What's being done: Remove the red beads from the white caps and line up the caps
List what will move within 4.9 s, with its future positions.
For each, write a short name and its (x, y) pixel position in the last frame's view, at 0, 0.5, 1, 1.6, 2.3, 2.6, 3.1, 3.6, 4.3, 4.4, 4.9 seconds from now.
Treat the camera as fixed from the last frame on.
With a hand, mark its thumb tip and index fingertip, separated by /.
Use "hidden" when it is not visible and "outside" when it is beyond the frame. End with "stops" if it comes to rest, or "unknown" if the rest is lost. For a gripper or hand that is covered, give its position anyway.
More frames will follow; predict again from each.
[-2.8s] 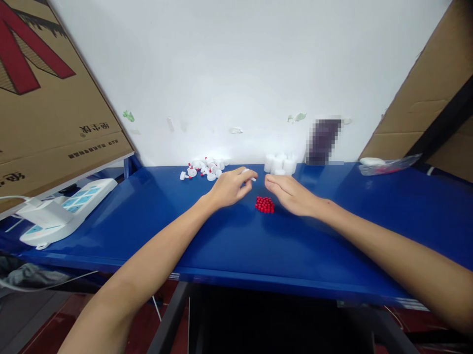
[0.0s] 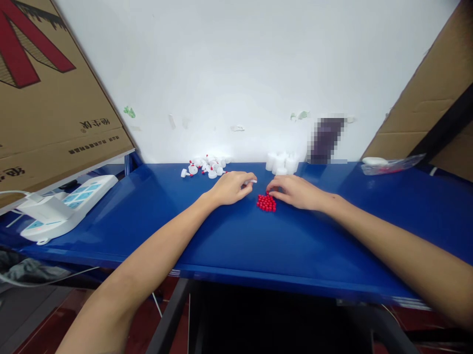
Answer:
white nozzle cap: (251, 182) (251, 182) (251, 182) (251, 182) (257, 184) (262, 185) (299, 159) (294, 162) (289, 162) (289, 162) (280, 176)
white nozzle cap: hidden hidden hidden hidden hidden hidden hidden (228, 173) (242, 179) (241, 179) (244, 177)
small red bead: hidden hidden hidden hidden hidden hidden hidden (235, 174) (251, 178) stops
left hand: (250, 185)/(255, 184) (249, 185)/(256, 184) (250, 185)/(255, 185) (250, 186)/(256, 185) (255, 188)/(261, 186) (261, 190)/(267, 187) (225, 169)/(227, 158) (230, 178)/(229, 168) (242, 183)/(246, 177) (243, 183)/(243, 178) (249, 187)/(248, 172)
right hand: (270, 193)/(267, 193) (271, 193)/(268, 194) (272, 191)/(267, 193) (272, 192)/(266, 197) (267, 189)/(263, 188) (265, 189)/(270, 192) (298, 158)/(297, 162) (290, 160)/(287, 160) (289, 163)/(283, 159) (290, 164)/(283, 161) (280, 178)/(273, 179)

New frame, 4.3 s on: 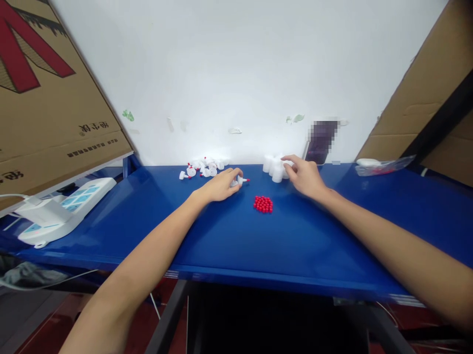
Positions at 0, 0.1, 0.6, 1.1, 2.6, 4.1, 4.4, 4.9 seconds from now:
white nozzle cap: (285, 164) (285, 163) (277, 177) (277, 180) hidden hidden hidden hidden
small red bead: (248, 180) (247, 180) (248, 180) (252, 179) hidden (266, 192) (262, 193) (260, 195)
left hand: (240, 185)/(244, 179) (240, 185)/(241, 180) (247, 188)/(246, 174) (248, 185)/(247, 177) (245, 182)/(253, 180) (246, 183)/(251, 181) stops
right hand: (286, 165)/(280, 161) (286, 166)/(279, 163) (277, 180)/(270, 181) (274, 182)/(267, 179) (267, 178)/(277, 188) (269, 192)/(269, 195) (263, 190)/(262, 194) (262, 193)/(260, 198)

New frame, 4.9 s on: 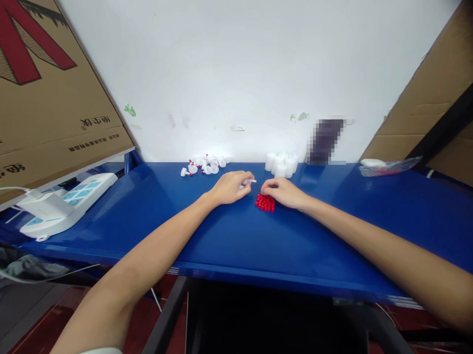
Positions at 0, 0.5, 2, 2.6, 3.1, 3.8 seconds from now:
white nozzle cap: (248, 182) (251, 183) (296, 161) (289, 166) (289, 170) (268, 177)
left hand: (248, 185)/(254, 183) (252, 187)/(257, 185) (248, 180)/(260, 175) (250, 185)/(256, 184) (253, 182)/(257, 184) (265, 169)/(265, 168)
right hand: (264, 191)/(261, 197) (265, 188)/(264, 195) (298, 163)/(293, 160) (294, 165)/(283, 159) (296, 169)/(285, 168) (260, 187)/(275, 196)

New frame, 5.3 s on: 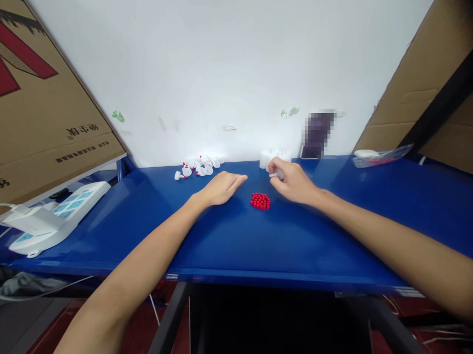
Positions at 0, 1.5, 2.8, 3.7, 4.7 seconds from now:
left hand: (247, 177)/(234, 190) (248, 190)/(238, 197) (249, 193)/(250, 193) (251, 193)/(254, 194) (215, 177)/(216, 170)
right hand: (276, 179)/(272, 177) (274, 171)/(273, 177) (282, 176)/(282, 178) (281, 175)/(286, 186) (279, 177)/(275, 175)

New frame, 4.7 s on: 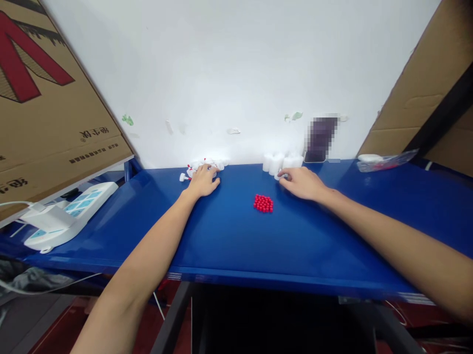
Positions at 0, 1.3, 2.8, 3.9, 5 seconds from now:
white nozzle cap: hidden (233, 173) (235, 173) (259, 179) (278, 171)
left hand: (219, 179)/(220, 172) (245, 185)/(247, 185) (232, 181)/(236, 180) (259, 184)/(258, 184) (246, 181)/(237, 191)
right hand: (282, 180)/(278, 177) (275, 188)/(267, 184) (271, 189)/(261, 180) (263, 183)/(260, 182) (278, 165)/(273, 166)

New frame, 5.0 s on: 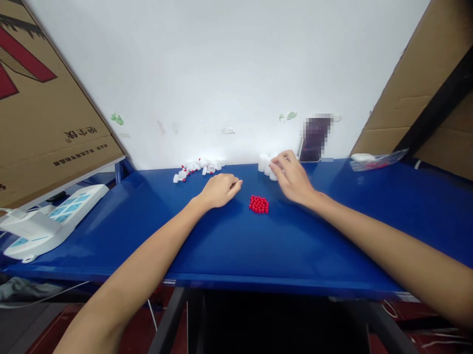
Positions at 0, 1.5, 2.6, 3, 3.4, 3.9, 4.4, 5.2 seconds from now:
white nozzle cap: (273, 172) (274, 174) (262, 177) (260, 177) (257, 181) (260, 178) (259, 178) (262, 186)
small red bead: hidden (247, 199) hidden hidden hidden (251, 177) (251, 180) hidden
left hand: (241, 182)/(232, 193) (244, 201)/(243, 202) (244, 192)/(257, 188) (255, 188)/(269, 179) (254, 188)/(270, 171) (251, 182)/(255, 179) (250, 183)/(251, 187) (255, 188)/(253, 194)
right hand: (273, 166)/(268, 167) (278, 171)/(276, 170) (261, 183)/(261, 185) (259, 178)/(261, 175) (262, 178)/(260, 174) (262, 176)/(255, 175) (258, 182)/(253, 176) (259, 188)/(257, 188)

